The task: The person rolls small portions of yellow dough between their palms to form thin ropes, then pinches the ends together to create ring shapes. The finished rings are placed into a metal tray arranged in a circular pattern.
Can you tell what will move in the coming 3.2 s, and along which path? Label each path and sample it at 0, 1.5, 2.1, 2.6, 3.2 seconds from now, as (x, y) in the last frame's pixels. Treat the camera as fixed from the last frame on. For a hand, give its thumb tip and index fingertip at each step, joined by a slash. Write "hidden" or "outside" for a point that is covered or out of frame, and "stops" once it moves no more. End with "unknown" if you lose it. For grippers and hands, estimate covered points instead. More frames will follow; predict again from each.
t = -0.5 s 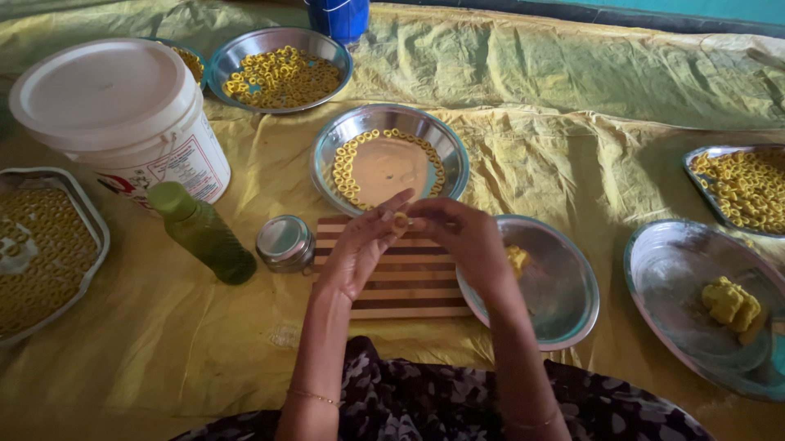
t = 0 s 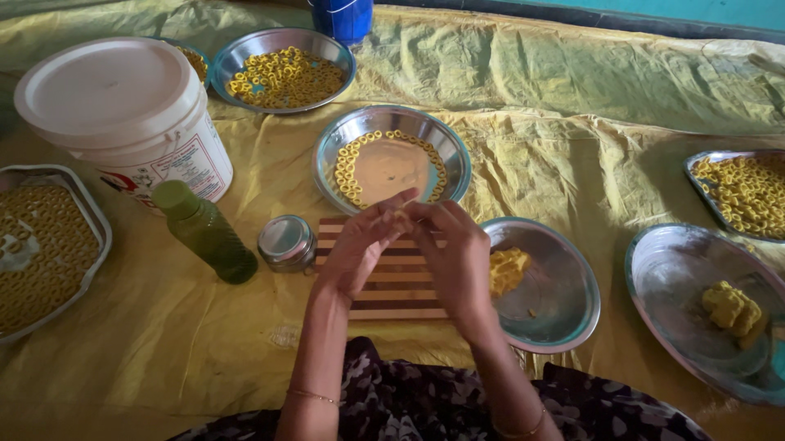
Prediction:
left hand: (394, 214)/(411, 198) (408, 211)/(405, 199) (413, 215)/(412, 206) (404, 214)/(399, 206) (399, 213)/(395, 206)
right hand: (408, 226)/(410, 214) (422, 212)/(421, 203) (424, 214)/(420, 200) (409, 222)/(413, 199) (419, 218)/(419, 197)

